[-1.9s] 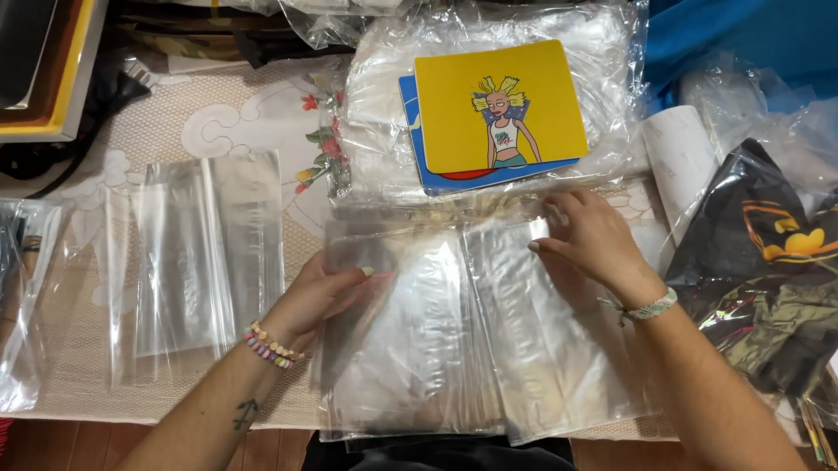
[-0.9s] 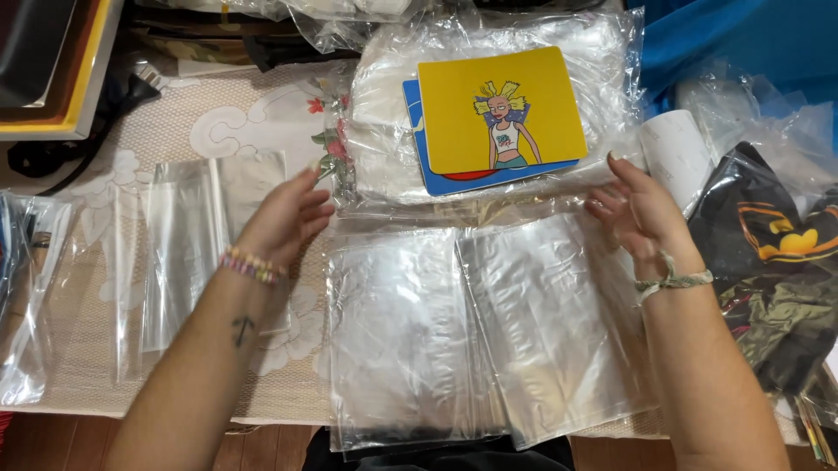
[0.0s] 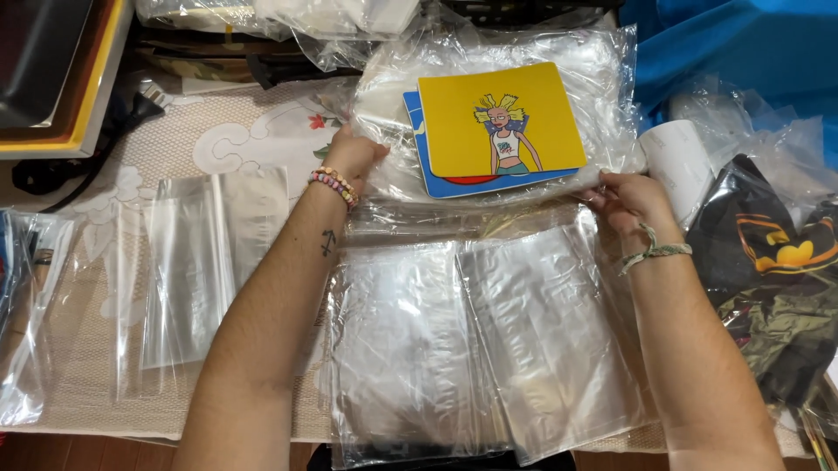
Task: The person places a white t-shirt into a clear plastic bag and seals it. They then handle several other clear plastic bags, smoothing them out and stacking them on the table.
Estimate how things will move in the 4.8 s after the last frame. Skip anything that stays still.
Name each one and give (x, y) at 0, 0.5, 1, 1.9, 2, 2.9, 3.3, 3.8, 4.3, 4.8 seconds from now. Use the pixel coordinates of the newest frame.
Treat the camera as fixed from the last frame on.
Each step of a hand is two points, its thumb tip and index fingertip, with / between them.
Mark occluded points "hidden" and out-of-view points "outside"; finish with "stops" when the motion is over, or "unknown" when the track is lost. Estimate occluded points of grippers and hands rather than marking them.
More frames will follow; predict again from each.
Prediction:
stack of clear plastic bags: (482, 343) (482, 343) (482, 343) (456, 319) (431, 311) (498, 316) (487, 323) (510, 319) (533, 322) (540, 302)
large pack of plastic bags with cartoon mouse pads: (495, 124) (505, 105) (498, 131) stops
crinkled clear plastic bag: hidden hidden hidden hidden hidden hidden hidden hidden (438, 321) (461, 326)
left hand: (394, 156)/(362, 129) (397, 132)/(389, 110) (335, 185)/(314, 180) (352, 286)/(332, 299) (328, 280)/(317, 287) (483, 335)/(496, 276) (412, 306)/(389, 282) (457, 321)/(431, 289) (495, 359)/(487, 294) (479, 324)/(473, 270)
right hand: (597, 172)/(598, 178) (603, 157)/(609, 158) (601, 283)/(636, 226) (523, 407)/(540, 326) (505, 421)/(519, 331) (575, 278)/(492, 286) (516, 322)/(528, 289) (552, 328)/(557, 309) (559, 331)/(562, 312) (590, 318)/(575, 309)

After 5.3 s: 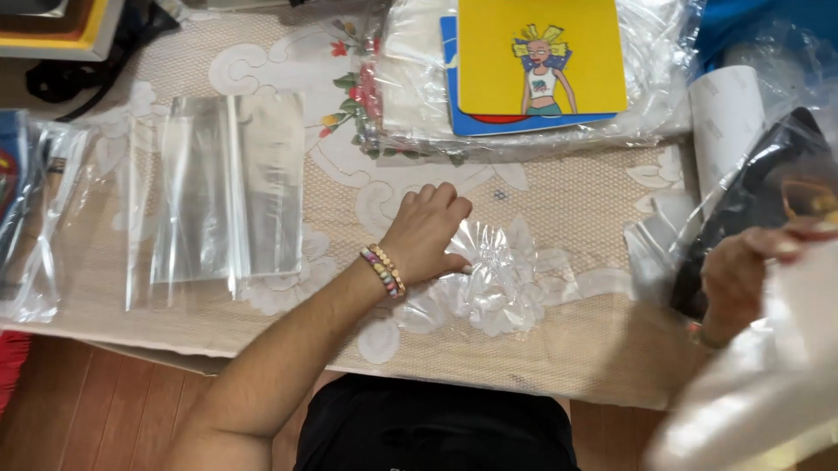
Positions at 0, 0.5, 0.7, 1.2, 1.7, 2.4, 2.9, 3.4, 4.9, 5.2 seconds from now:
stack of clear plastic bags: (766, 379) (807, 272) (608, 213) (537, 237) (543, 237) (576, 241) (535, 228) (529, 211) (578, 163) (588, 207)
crinkled clear plastic bag: (491, 277) (517, 63) (511, 67) (530, 68) stops
single clear plastic bag: (187, 209) (187, 209) (187, 209) (187, 209) (193, 214) (300, 166) (383, 234) (369, 199) (384, 199) (384, 199)
left hand: (473, 268)/(463, 224) (527, 28)/(531, 40) (485, 10)/(469, 13) (216, 209)/(186, 184) (169, 199)/(148, 188) (263, 169)/(264, 162) (350, 190)/(356, 179) (344, 178)/(354, 171) (470, 178)/(464, 155) (498, 204)/(491, 201)
right hand: (817, 259)/(817, 233) (753, 202)/(746, 183) (613, 216)/(619, 203) (567, 226)/(581, 235) (579, 228)/(579, 236) (604, 229)/(611, 240) (568, 224)/(564, 226) (560, 227)/(552, 223) (602, 225)/(599, 223) (577, 249)/(594, 233)

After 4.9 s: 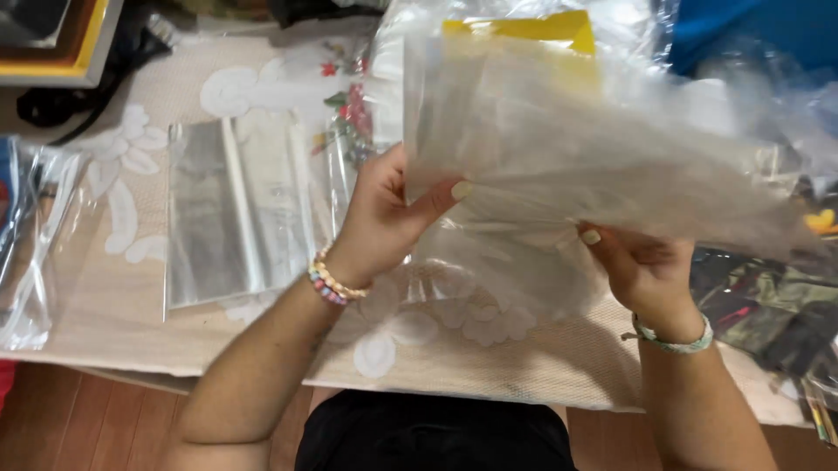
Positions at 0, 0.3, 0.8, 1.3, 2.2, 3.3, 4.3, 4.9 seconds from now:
stack of clear plastic bags: (563, 170) (575, 212) (574, 207) (547, 214) (537, 278) (518, 279) (512, 275) (508, 279)
single clear plastic bag: (367, 196) (367, 196) (367, 196) (367, 196) (379, 224) (220, 157) stops
left hand: (461, 187)/(453, 165) (488, 211)/(481, 209) (492, 209)/(476, 228) (481, 196)/(488, 210) (426, 288)/(409, 235) (346, 254)/(343, 226) (430, 346)/(435, 343) (386, 381)/(387, 354)
right hand: (588, 229)/(586, 227) (567, 252)/(582, 236) (573, 226)/(585, 219) (581, 210)/(587, 226) (584, 251)/(601, 212) (500, 318)/(513, 232) (486, 245)/(479, 208) (554, 345)/(532, 255)

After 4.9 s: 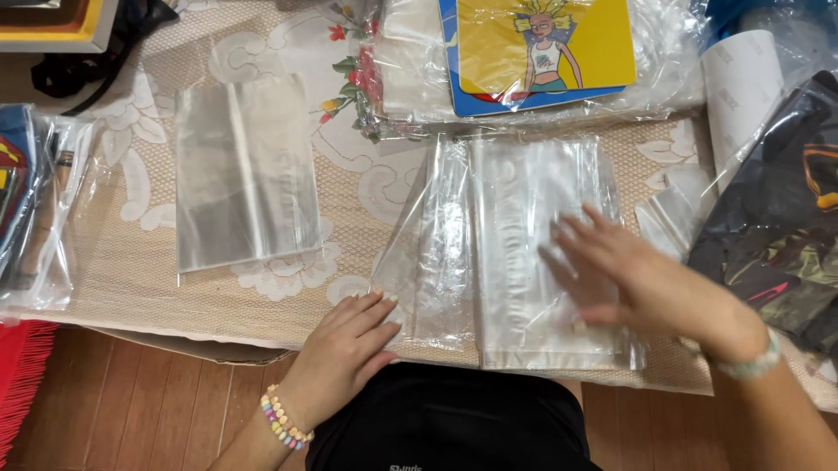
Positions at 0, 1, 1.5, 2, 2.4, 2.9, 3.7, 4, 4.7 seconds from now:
stack of clear plastic bags: (524, 255) (503, 257) (493, 244) (493, 253) (498, 252) (497, 250) (511, 257) stops
left hand: (395, 356)/(396, 330) (365, 220)/(353, 144) (344, 176)/(356, 179) (352, 188)/(336, 168) (356, 188)/(340, 172) (353, 184)/(339, 170) (405, 215)/(395, 184) (531, 360)/(549, 315) (489, 267)/(440, 190)
right hand: (570, 324)/(549, 230) (440, 317)/(392, 292) (376, 276)/(387, 209) (428, 269)/(450, 200) (442, 268)/(469, 205) (434, 257)/(476, 204) (598, 280)/(615, 217) (556, 247)/(578, 188) (560, 251)/(495, 202)

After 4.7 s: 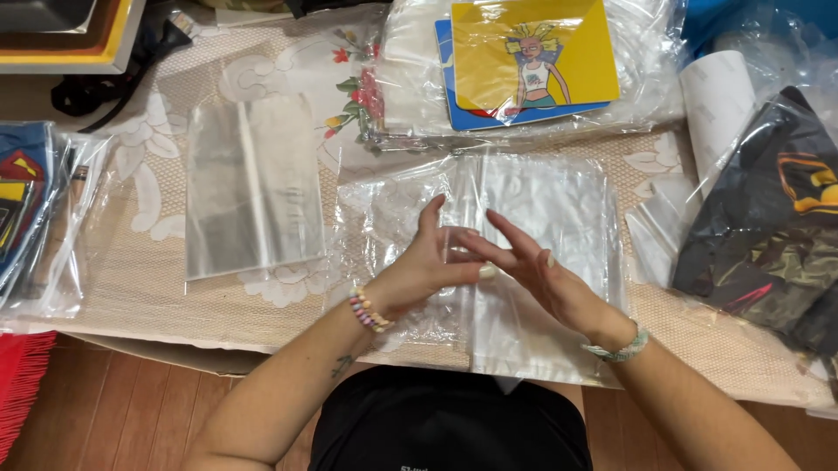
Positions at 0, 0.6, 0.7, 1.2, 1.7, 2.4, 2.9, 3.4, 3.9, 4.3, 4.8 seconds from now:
stack of clear plastic bags: (504, 264) (490, 265) (492, 266) (490, 264) (489, 262) stops
left hand: (484, 271)/(436, 201) (367, 241)/(336, 180) (357, 242)/(333, 176) (335, 209)/(322, 185) (506, 255)/(497, 220) (349, 209)/(337, 190) (505, 240)/(501, 222) (350, 191)/(350, 174) (380, 196)/(369, 161) (495, 242)/(479, 219) (361, 187)/(364, 177)
right hand: (549, 252)/(488, 210) (518, 227)/(530, 177) (532, 228)/(557, 172) (569, 242)/(592, 188) (514, 243)/(540, 168) (565, 237)/(584, 185) (514, 253)/(522, 185) (562, 235)/(586, 178) (575, 231)/(596, 183) (510, 259)/(515, 185) (572, 230)/(591, 171)

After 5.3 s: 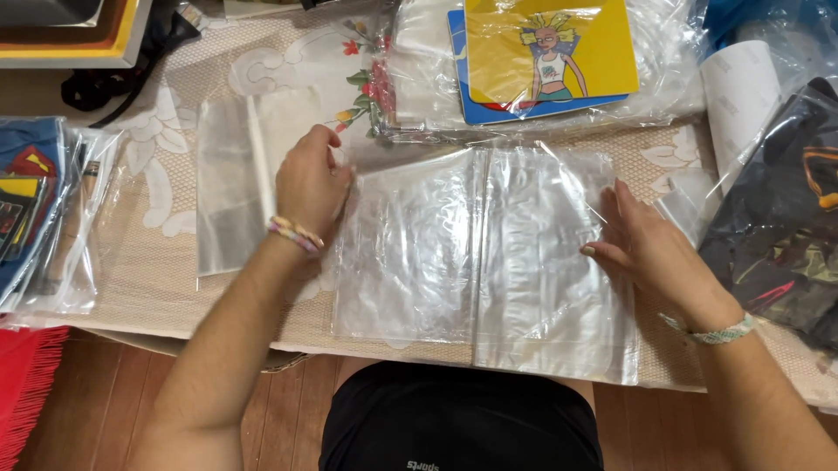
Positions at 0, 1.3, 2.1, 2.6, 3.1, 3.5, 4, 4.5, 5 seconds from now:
left hand: (350, 174)/(345, 157) (364, 197)/(363, 187) (348, 212)/(329, 187) (491, 266)/(488, 219) (343, 224)/(338, 200) (368, 238)/(358, 194) (546, 292)/(529, 235) (355, 247)/(357, 236) (376, 248)/(361, 207)
right hand: (587, 253)/(613, 182) (596, 229)/(629, 169) (589, 269)/(602, 194) (512, 238)/(510, 176) (582, 223)/(597, 166) (581, 264)/(603, 199) (552, 291)/(581, 205) (578, 249)/(614, 176) (581, 243)/(610, 184)

